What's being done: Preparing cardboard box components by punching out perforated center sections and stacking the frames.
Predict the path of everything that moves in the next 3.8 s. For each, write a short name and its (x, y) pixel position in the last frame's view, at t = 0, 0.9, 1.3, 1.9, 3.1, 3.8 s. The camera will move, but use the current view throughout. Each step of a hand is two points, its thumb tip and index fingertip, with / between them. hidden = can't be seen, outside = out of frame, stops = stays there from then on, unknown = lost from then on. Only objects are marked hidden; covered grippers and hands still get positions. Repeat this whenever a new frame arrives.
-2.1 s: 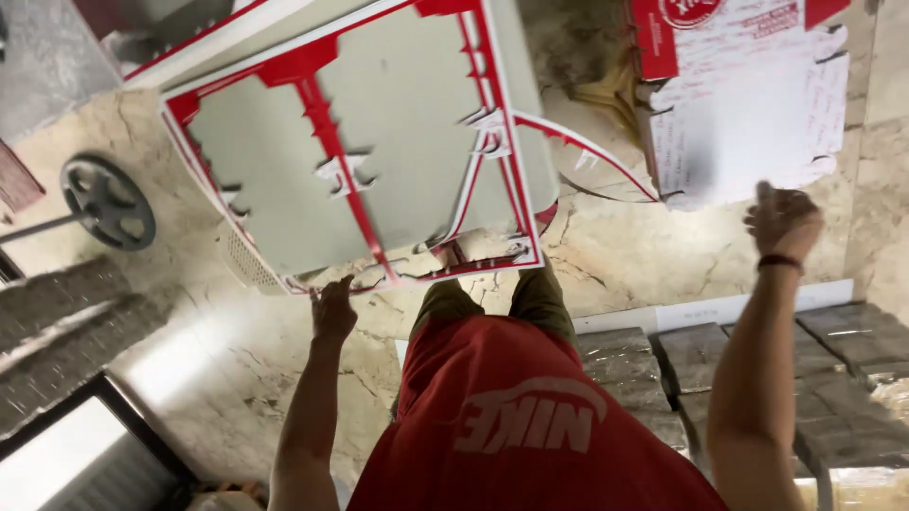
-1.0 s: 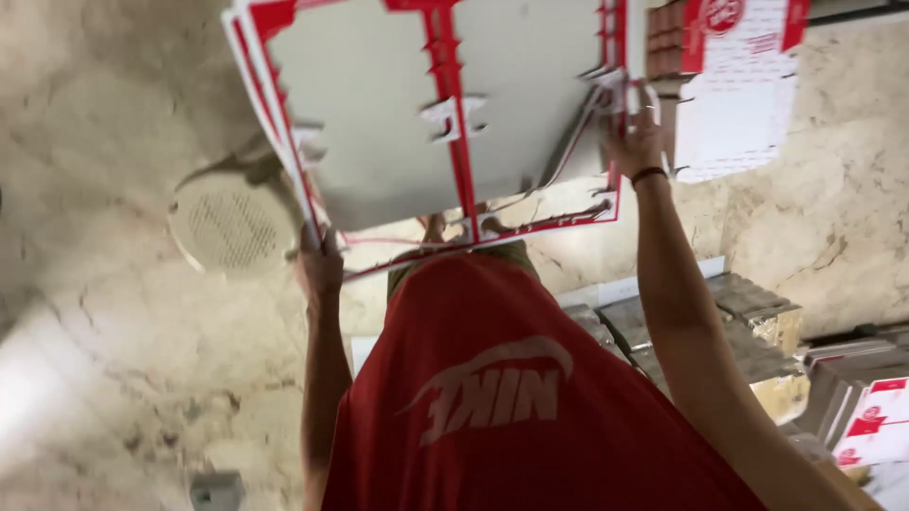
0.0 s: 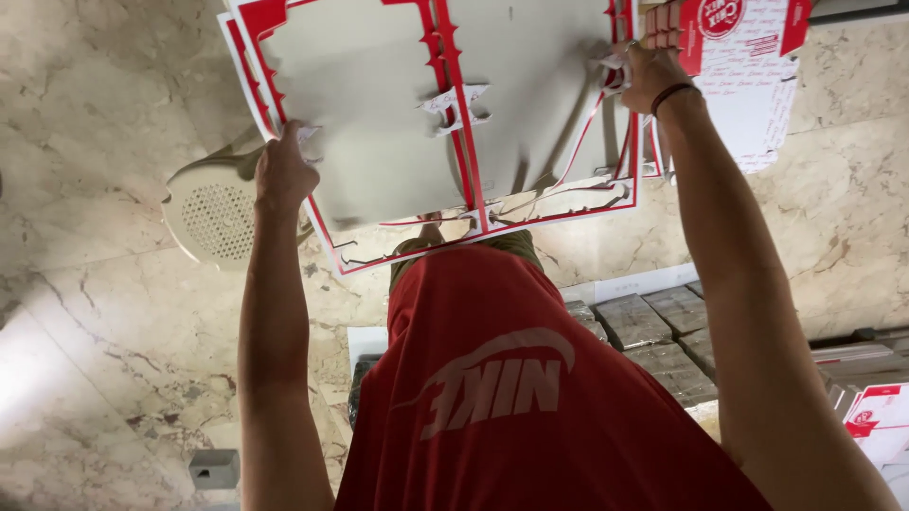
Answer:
red and white cardboard frame: (463, 105) (457, 105) (460, 114) (437, 114) (447, 116) (463, 111)
left hand: (295, 170)/(306, 128) (296, 173)/(303, 131) (283, 179)/(297, 132) (287, 186)/(291, 142) (300, 185)/(278, 149) (309, 180)/(293, 144)
right hand: (630, 96)/(615, 50) (630, 99)/(639, 49) (669, 89)/(649, 44) (590, 111)/(590, 59) (654, 113)/(657, 74) (639, 95)/(638, 51)

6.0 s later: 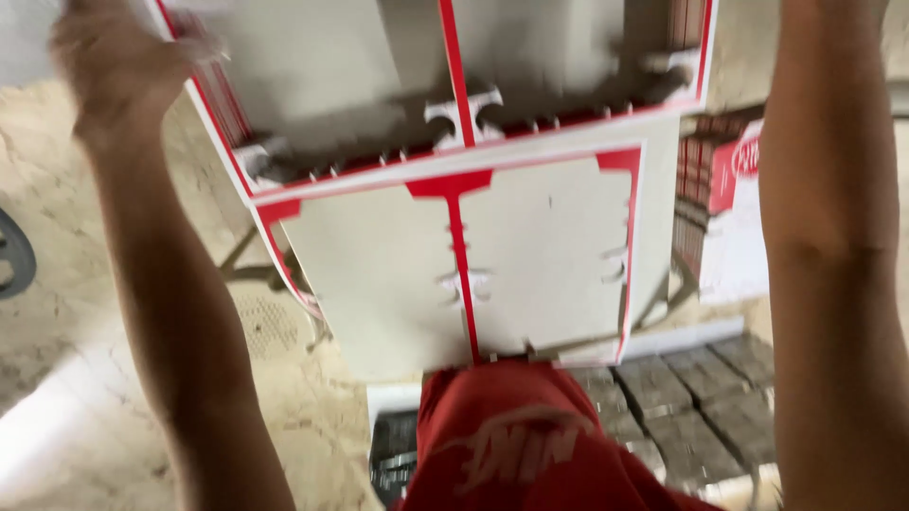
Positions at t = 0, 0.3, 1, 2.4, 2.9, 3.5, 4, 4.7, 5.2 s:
red and white cardboard frame: (450, 17) (462, 115) (462, 115) (462, 115) hidden hidden hidden hidden hidden
red and white cardboard frame: (464, 285) (464, 285) (453, 309) outside outside outside outside outside outside
left hand: (210, 57)/outside (285, 338)/(292, 320) (330, 298)/(317, 282) (30, 90)/(25, 77) (195, 60)/(180, 51) (320, 226)/(330, 190) (342, 230)/(310, 182) (205, 147)/(210, 146) (214, 146)/(211, 131)

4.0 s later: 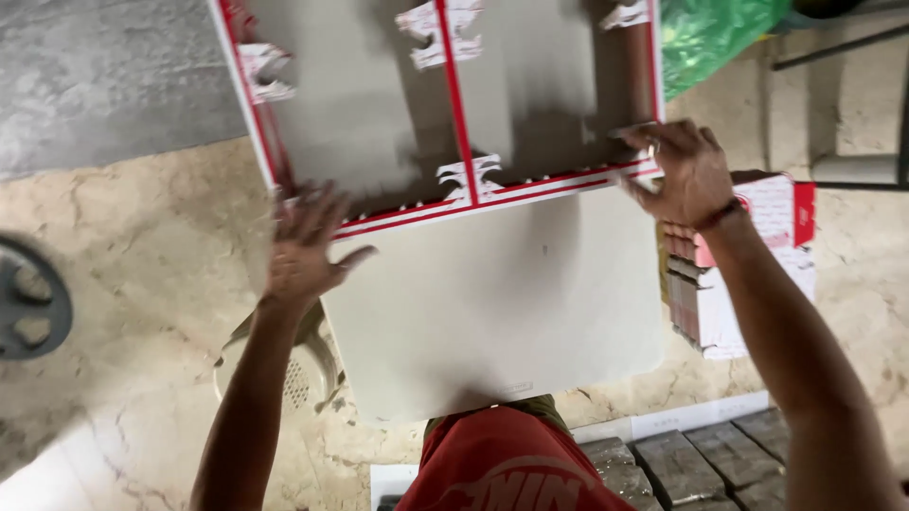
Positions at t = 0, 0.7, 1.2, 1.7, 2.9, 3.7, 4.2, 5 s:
left hand: (369, 237)/(346, 194) (265, 176)/(268, 176) (270, 177)/(269, 166) (273, 167)/(252, 155) (202, 124)/(187, 111) (243, 122)/(232, 115) (215, 128)/(207, 104) (203, 144)/(177, 99)
right hand: (624, 171)/(627, 134) (655, 78)/(665, 80) (702, 46)/(713, 25) (771, 14)/outside outside (695, 22)/(704, 6) (724, 9)/outside outside

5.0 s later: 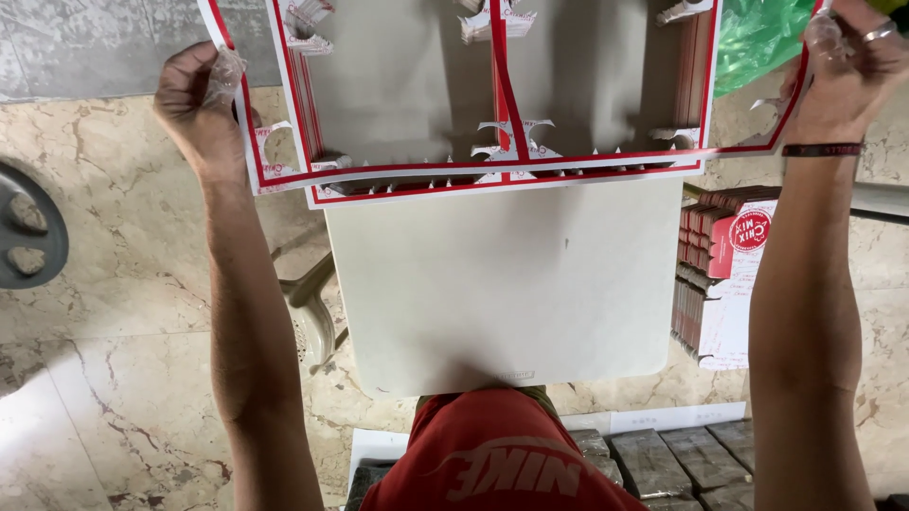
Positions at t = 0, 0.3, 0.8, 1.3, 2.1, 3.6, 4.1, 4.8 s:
red and white cardboard frame: (496, 21) (497, 24) (499, 24) (498, 9) (497, 21) (504, 49) (504, 28) (501, 45)
left hand: (233, 97)/(213, 46) (268, 89)/(258, 78) (304, 116)/(272, 83) (463, 35)/(464, 41) (439, 29)/(464, 22) (352, 207)/(375, 191) (383, 223)/(388, 165) (341, 262)/(301, 234)
right hand: (838, 17)/outside (736, 60)/(747, 39) (715, 71)/(717, 59) (698, 124)/(703, 110) (702, 122)/(698, 120) (676, 182)/(667, 128) (674, 192)/(667, 126) (626, 352)/(659, 343)

